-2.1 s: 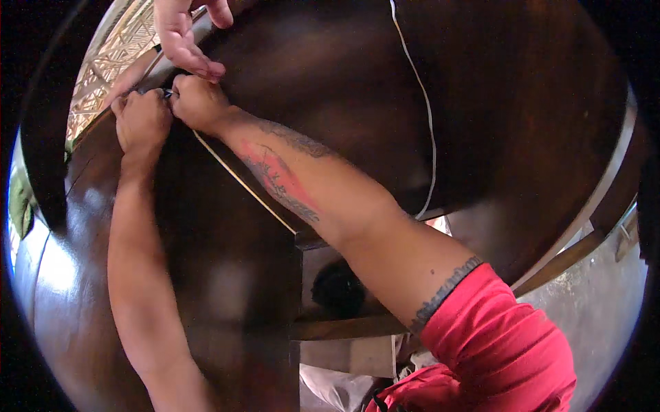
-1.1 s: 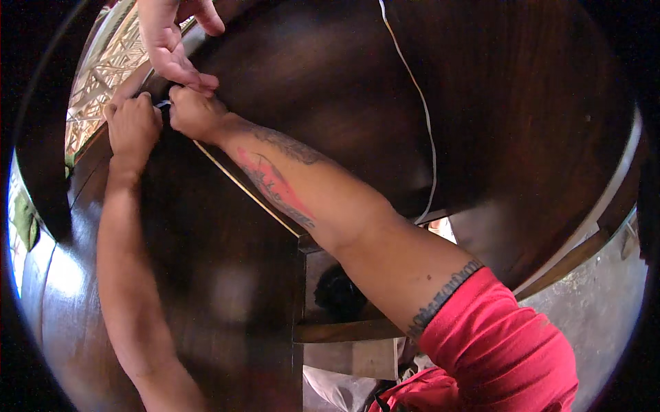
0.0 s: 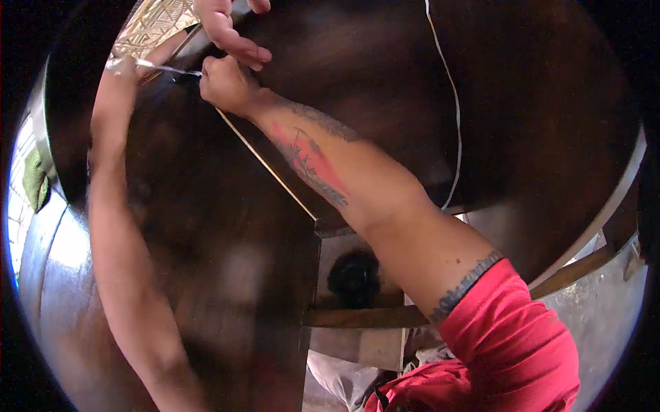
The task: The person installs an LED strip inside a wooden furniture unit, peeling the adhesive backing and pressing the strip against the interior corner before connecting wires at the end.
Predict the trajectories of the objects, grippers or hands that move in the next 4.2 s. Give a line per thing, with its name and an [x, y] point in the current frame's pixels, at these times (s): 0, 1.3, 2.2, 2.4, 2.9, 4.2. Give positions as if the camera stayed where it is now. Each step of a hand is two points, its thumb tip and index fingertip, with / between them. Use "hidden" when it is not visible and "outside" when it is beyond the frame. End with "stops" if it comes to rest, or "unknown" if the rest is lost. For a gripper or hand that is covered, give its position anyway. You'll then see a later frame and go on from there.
short yellow LED strip: [266, 165] [264, 166] [261, 166] [263, 164] [252, 167] [241, 149]
white adhesive backing ribbon: [160, 67] hidden [187, 80] [189, 79] hidden hidden
left hand: [139, 57]/[135, 52] [186, 82]/[185, 85] [183, 82]/[179, 92] [180, 80]/[175, 90] [139, 104]/[136, 100] [250, 194]/[249, 188]
right hand: [203, 75]/[209, 74] [197, 84]/[200, 80] [199, 81]/[200, 79] [200, 81]/[201, 81] [188, 89]/[197, 86] [239, 126]/[233, 114]

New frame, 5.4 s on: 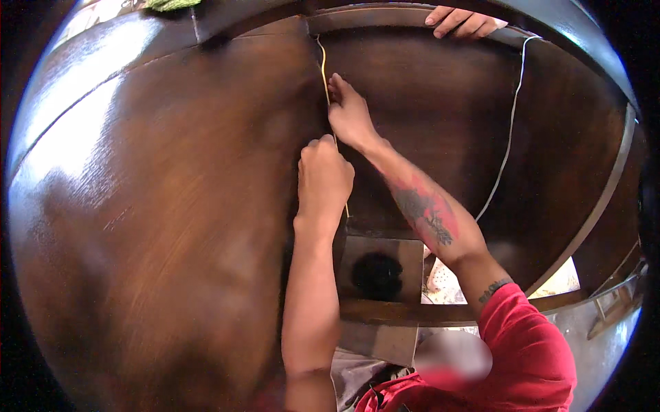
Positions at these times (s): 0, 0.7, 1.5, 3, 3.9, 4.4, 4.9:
white adhesive backing ribbon: hidden [348, 152] [343, 150] [345, 155] [349, 162] [352, 162] [348, 171]
left hand: [330, 152]/[334, 150] [341, 155]/[342, 151] [337, 155]/[339, 147] [340, 160]/[342, 148] [343, 164]/[346, 159] [346, 164]/[349, 161] [344, 173]/[347, 161]
right hand: [336, 103]/[336, 77] [330, 87]/[328, 58] [329, 39]/[335, 40] [325, 66]/[325, 50] [329, 82]/[327, 58] [330, 78]/[326, 53] [326, 85]/[321, 56]

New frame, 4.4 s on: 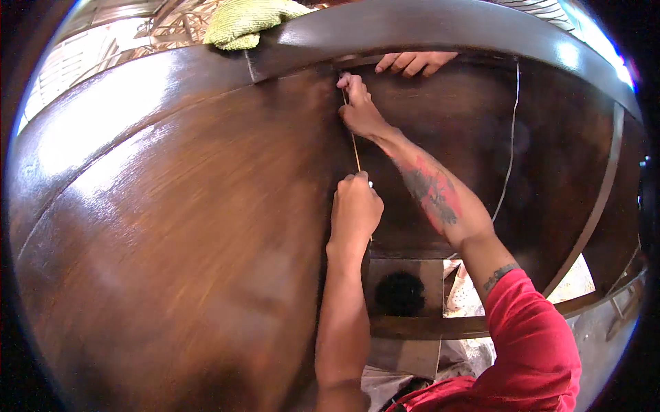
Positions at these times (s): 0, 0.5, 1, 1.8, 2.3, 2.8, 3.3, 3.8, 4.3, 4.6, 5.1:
white adhesive backing ribbon: [370, 184] [367, 192] [365, 196] [364, 225] [354, 168] [334, 90] [346, 138] [351, 148] [365, 178] [351, 150] [366, 199]
left hand: [366, 186]/[368, 184] [364, 194]/[366, 184] [365, 201]/[365, 192] [365, 243]/[361, 238] [346, 176]/[344, 171] [333, 105]/[330, 100] [382, 150]/[348, 125] [381, 157]/[351, 137] [353, 133]/[343, 107] [339, 132]/[333, 112] [354, 190]/[348, 173]
right hand: [346, 109]/[341, 85] [343, 115]/[337, 88] [382, 156]/[377, 138] [411, 251]/[406, 237] [415, 252]/[410, 242] [409, 256]/[405, 245] [416, 260]/[411, 249] [409, 260]/[405, 250] [406, 261]/[403, 251] [418, 259]/[413, 250] [411, 260]/[407, 253]

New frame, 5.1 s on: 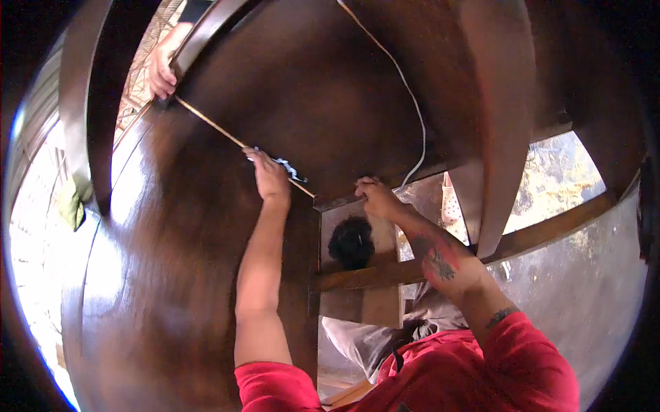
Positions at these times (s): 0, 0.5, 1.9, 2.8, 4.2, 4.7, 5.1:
long white-backed LED strip: [406, 84] [406, 84] [406, 84] hidden [350, 85] [363, 140] outside
white adhesive backing ribbon: [288, 168] [301, 187] [297, 187] [381, 226] [359, 254] stops
left hand: [271, 167]/[259, 154] [286, 176]/[277, 160] [326, 180]/[304, 169] [359, 219]/[358, 217] outside outside [202, 73]/[188, 64]
right hand: [366, 202]/[359, 196] [370, 195]/[364, 189] [390, 253]/[390, 246] [433, 329]/[414, 317] outside unknown

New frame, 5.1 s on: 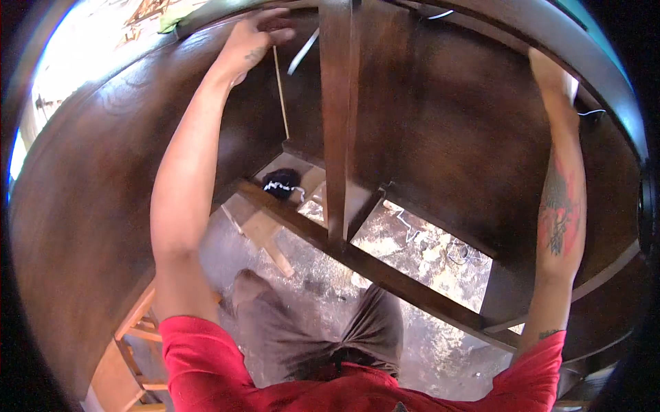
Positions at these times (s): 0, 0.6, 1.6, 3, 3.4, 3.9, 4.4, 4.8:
long white-backed LED strip: [437, 15] [541, 199] [548, 208] [551, 236] [552, 240] [555, 243] [553, 244] [548, 234]
left hand: [290, 30]/[292, 16] [376, 136]/[317, 97] [333, 212]/[331, 216] [275, 36]/[280, 18] [272, 19]/[269, 8] [273, 13]/[266, 5] [272, 11]/[269, 1] [275, 77]/[283, 59]
right hand: [537, 46]/[542, 42] [486, 200]/[485, 191] [422, 271]/[423, 265] [408, 278]/[411, 276] [408, 280]/[412, 279] [409, 281]/[413, 277] [409, 278]/[413, 278] [406, 276]/[411, 273]

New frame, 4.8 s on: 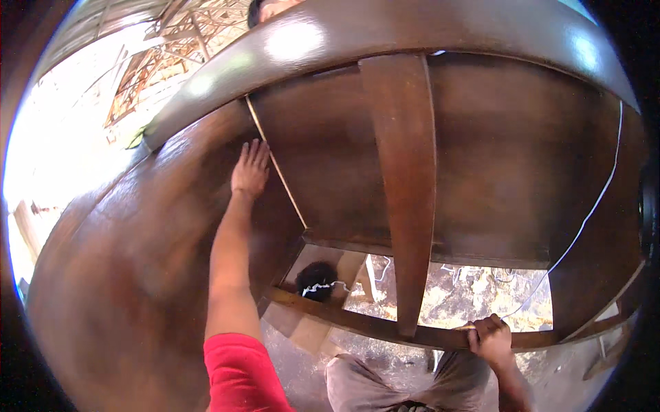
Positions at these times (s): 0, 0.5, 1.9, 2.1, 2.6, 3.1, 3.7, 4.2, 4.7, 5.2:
long white-backed LED strip: [585, 221] [590, 224] [587, 218] [592, 215] [586, 210] [570, 222] [562, 243] [566, 255] [554, 242] [591, 246]
white adhesive backing ribbon: [322, 286] [322, 286] [322, 286] [322, 286] [322, 286] [322, 286] [322, 286] [375, 248] [448, 189] [514, 123]
black fuzzy wad: [317, 281] [317, 281] [317, 281] [317, 281] [317, 281] [317, 281] [317, 281] [308, 276] [299, 392] [455, 99]
left hand: [267, 170]/[268, 147] [256, 124]/[256, 105] [314, 234]/[313, 222] [322, 240]/[322, 228] [321, 241]/[318, 227] [484, 305]/[484, 288] [411, 388]/[413, 383] [444, 383]/[446, 371] [400, 379]/[402, 375] [471, 307]/[471, 303]
right hand: [472, 330]/[476, 325] [475, 331]/[479, 327] [479, 324]/[481, 324] [481, 325]/[482, 324] [485, 327]/[485, 318] [520, 274]/[514, 269] [522, 265]/[514, 253] [315, 280]/[311, 262] [329, 386]/[302, 376] [468, 76]/[468, 66]

